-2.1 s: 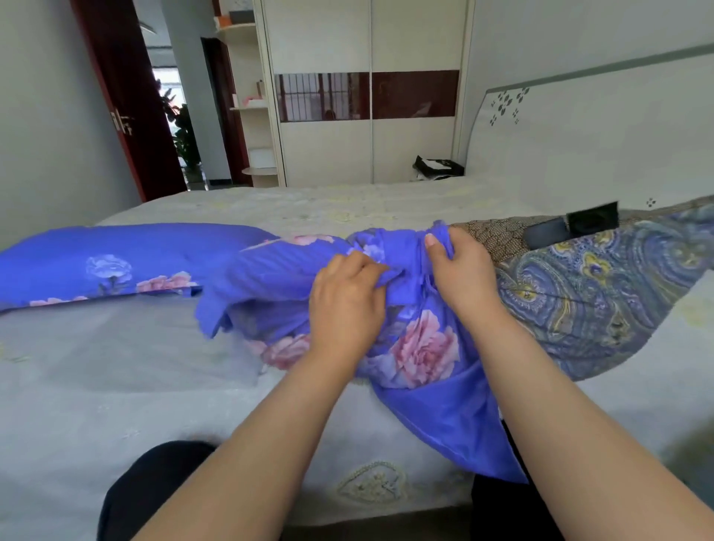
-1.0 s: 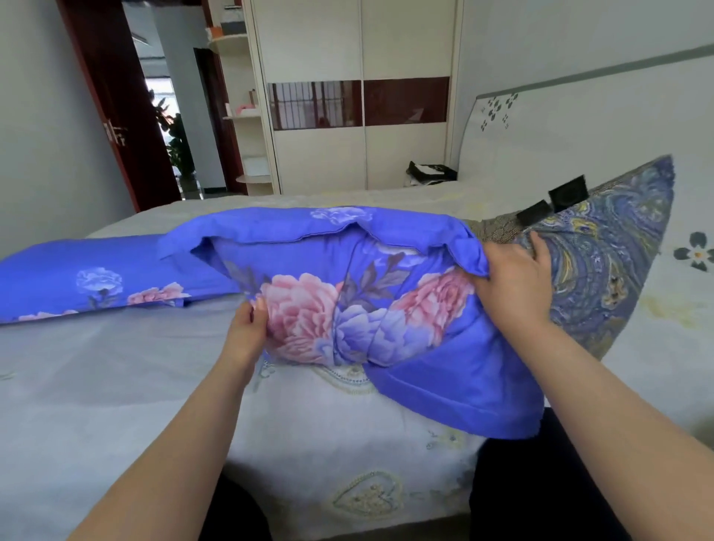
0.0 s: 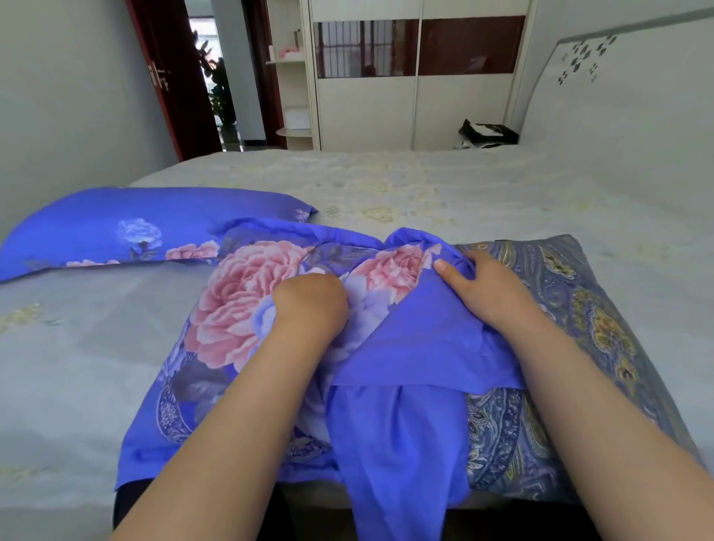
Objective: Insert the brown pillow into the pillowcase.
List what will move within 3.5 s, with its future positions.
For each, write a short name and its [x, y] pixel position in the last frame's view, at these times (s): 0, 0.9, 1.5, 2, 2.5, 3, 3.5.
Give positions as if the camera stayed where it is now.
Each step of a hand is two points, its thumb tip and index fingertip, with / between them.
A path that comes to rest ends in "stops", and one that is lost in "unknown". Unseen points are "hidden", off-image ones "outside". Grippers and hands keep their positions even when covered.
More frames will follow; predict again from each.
brown patterned pillow: [547, 323] [545, 345] [541, 346] [539, 345] [551, 343] [541, 412] [385, 342]
blue floral pillowcase: [340, 351] [335, 353] [324, 340] [324, 355] [321, 363] [340, 346] [400, 233]
left hand: [331, 287]/[320, 274] [405, 260]/[398, 269] [358, 331]/[338, 333] [369, 361]/[339, 360] [365, 362]/[369, 373] [302, 312]/[306, 314] [379, 266]/[357, 246]
right hand: [437, 259]/[456, 259] [422, 284]/[432, 277] [430, 280]/[439, 261] [433, 277]/[446, 261] [423, 282]/[451, 269] [437, 260]/[445, 267] [438, 261]/[438, 256]

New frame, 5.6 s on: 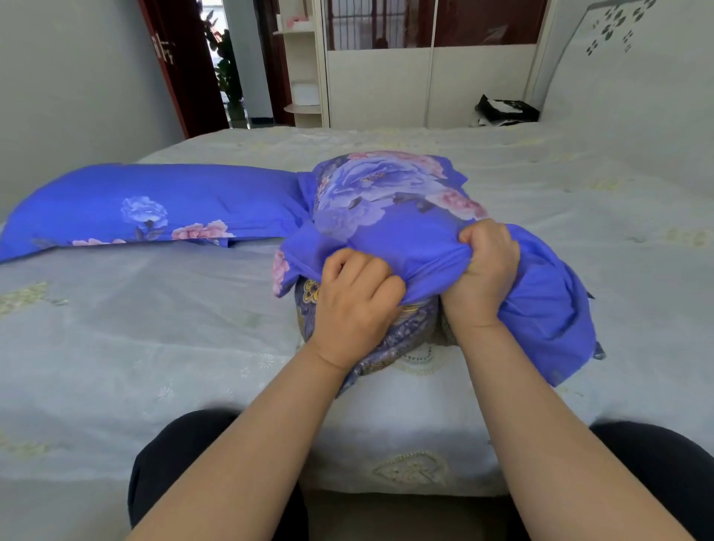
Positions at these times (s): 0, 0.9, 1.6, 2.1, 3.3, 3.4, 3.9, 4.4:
brown patterned pillow: [407, 323] [370, 355] [397, 363] hidden hidden hidden hidden hidden
blue floral pillowcase: [407, 229] [408, 260] [427, 271] [427, 271] [413, 277] [412, 281] [413, 287] [419, 283]
left hand: [392, 279]/[385, 289] [339, 365]/[331, 354] [371, 344]/[368, 316] [377, 356]/[382, 353] [367, 372]/[368, 383] [332, 356]/[333, 354] [245, 320]/[251, 326] [299, 334]/[309, 290]
right hand: [455, 247]/[451, 243] [389, 313]/[370, 272] [401, 363]/[404, 363] [563, 343]/[533, 348] [434, 317]/[454, 283] [438, 318]/[455, 285] [446, 326]/[459, 292] [440, 332]/[451, 298]

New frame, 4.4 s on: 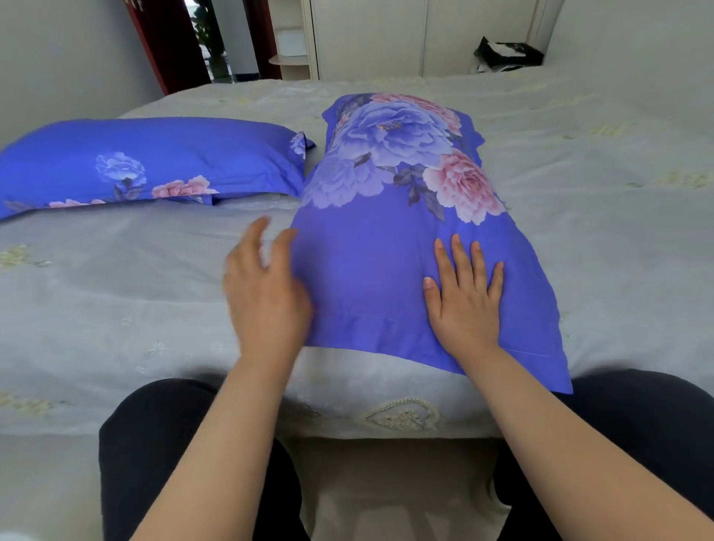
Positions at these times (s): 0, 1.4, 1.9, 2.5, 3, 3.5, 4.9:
brown patterned pillow: hidden [433, 192] [372, 187] [349, 219] [308, 228] [412, 219] [426, 285]
blue floral pillowcase: [407, 229] [371, 180] [304, 168] [274, 163] [296, 120] [399, 106] [432, 150]
left hand: [281, 279]/[290, 235] [283, 290]/[253, 232] [362, 239]/[349, 214] [277, 239]/[265, 236] [232, 203]/[208, 202] [327, 283]/[330, 295] [421, 190]/[410, 198]
right hand: [428, 278]/[440, 243] [359, 225]/[367, 187] [345, 248]/[338, 218] [381, 229]/[394, 260] [368, 240]/[365, 262] [464, 193]/[496, 180] [420, 211]/[437, 197]

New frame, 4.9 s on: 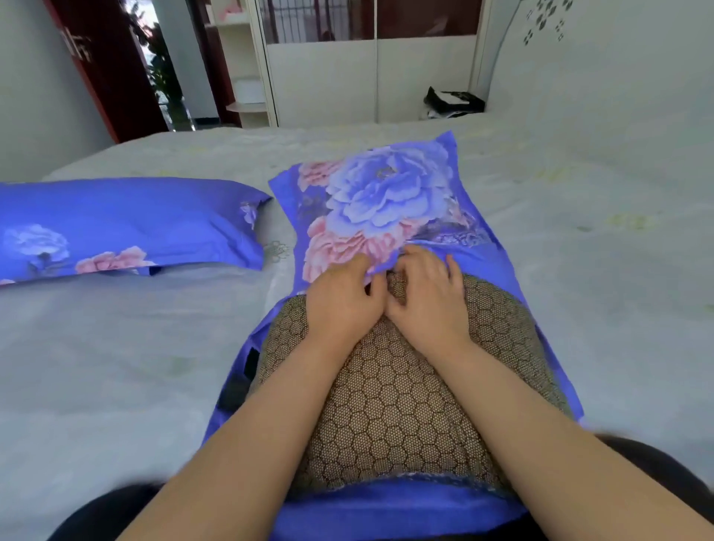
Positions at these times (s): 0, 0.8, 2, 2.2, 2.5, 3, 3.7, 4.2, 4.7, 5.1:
brown patterned pillow: [390, 374] [403, 382] [399, 371] [400, 372] [395, 346] [407, 368] [414, 378] [379, 350] [401, 348] [385, 363]
blue floral pillowcase: [385, 223] [392, 248] [396, 249] [396, 252] [389, 241] [389, 246] [393, 252] [319, 252] [306, 275] [306, 275]
left hand: [376, 268]/[365, 274] [367, 292]/[361, 302] [268, 309]/[271, 293] [271, 328]/[274, 315] [293, 287]/[290, 260] [350, 293]/[353, 293] [340, 304]/[332, 301] [328, 316]/[324, 266] [359, 416]/[343, 360] [292, 473]/[312, 406]
right hand: [377, 288]/[395, 269] [426, 296]/[466, 280] [543, 317]/[537, 278] [541, 325]/[535, 293] [481, 271]/[487, 240] [470, 289]/[467, 287] [503, 316]/[501, 322] [437, 279]/[422, 264] [352, 352]/[335, 330] [318, 456]/[339, 348]

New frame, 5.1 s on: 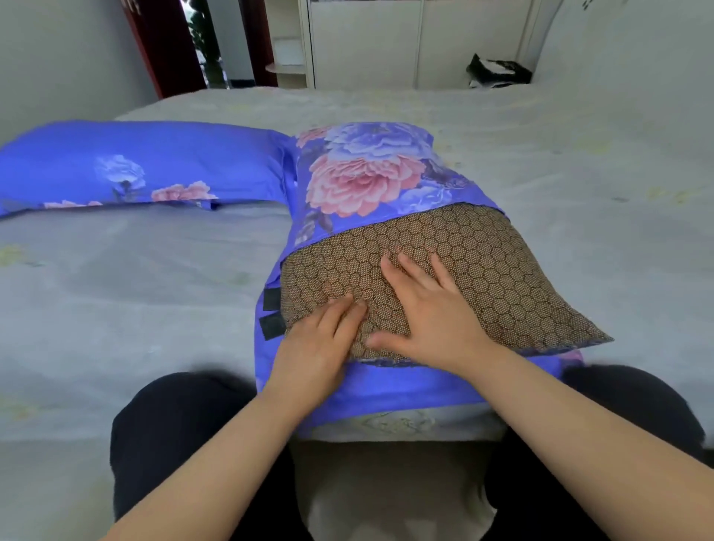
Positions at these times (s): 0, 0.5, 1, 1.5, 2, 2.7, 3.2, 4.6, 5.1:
brown patterned pillow: [424, 273] [431, 249] [434, 241] [453, 235] [404, 222] [409, 201] [404, 197] [445, 203] [422, 190]
blue floral pillowcase: [374, 187] [374, 187] [374, 187] [386, 163] [375, 277] [394, 264] [384, 247] [385, 241] [389, 137]
left hand: [341, 354]/[359, 306] [362, 284]/[368, 293] [381, 244]/[372, 203] [373, 192]/[370, 181] [373, 285]/[356, 271] [360, 244]/[349, 238] [440, 260]/[416, 255] [348, 217]/[358, 203] [451, 280]/[476, 187]
right hand: [367, 334]/[386, 260] [393, 290]/[403, 277] [389, 236]/[401, 237] [390, 289]/[386, 203] [375, 236]/[362, 177] [387, 193]/[375, 146] [379, 189]/[367, 143] [432, 248]/[463, 198] [480, 209]/[496, 201]

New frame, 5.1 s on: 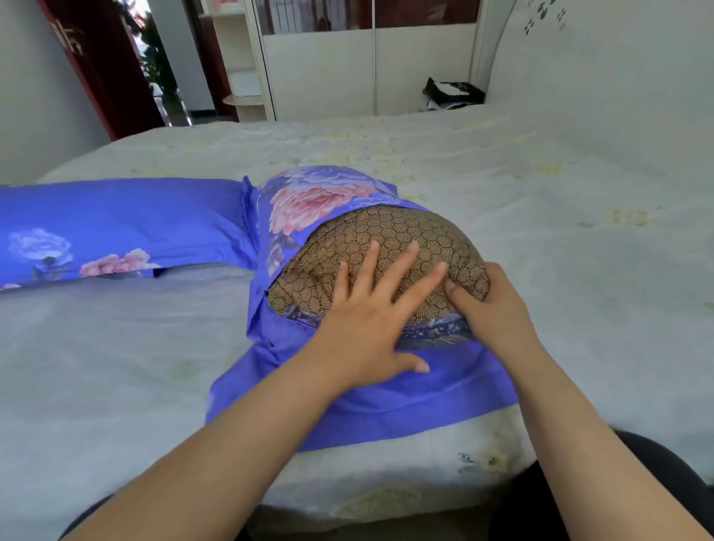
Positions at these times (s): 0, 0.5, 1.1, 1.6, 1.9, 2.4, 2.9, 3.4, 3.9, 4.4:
brown patterned pillow: [379, 262] [372, 241] [357, 257] [360, 249] [356, 240] [349, 245] hidden hidden hidden hidden
blue floral pillowcase: [335, 212] [379, 321] [366, 297] [356, 303] [353, 293] [359, 286] [357, 294] [359, 304] [350, 316] [348, 321]
left hand: [422, 367]/[437, 265] [359, 232]/[342, 227] [366, 270]/[360, 271] [336, 312]/[323, 295] [315, 271]/[309, 255] [304, 263]/[307, 258] [312, 264]/[304, 274] [322, 259]/[341, 232] [401, 314]/[397, 299] [398, 353]/[399, 332]
right hand: [446, 279]/[462, 265] [399, 292]/[401, 284] [417, 257]/[411, 250] [398, 251]/[419, 274] [393, 262]/[404, 272] [407, 249]/[419, 249] [406, 262]/[409, 267] [432, 330]/[445, 331] [432, 379]/[429, 396] [470, 363]/[438, 350]

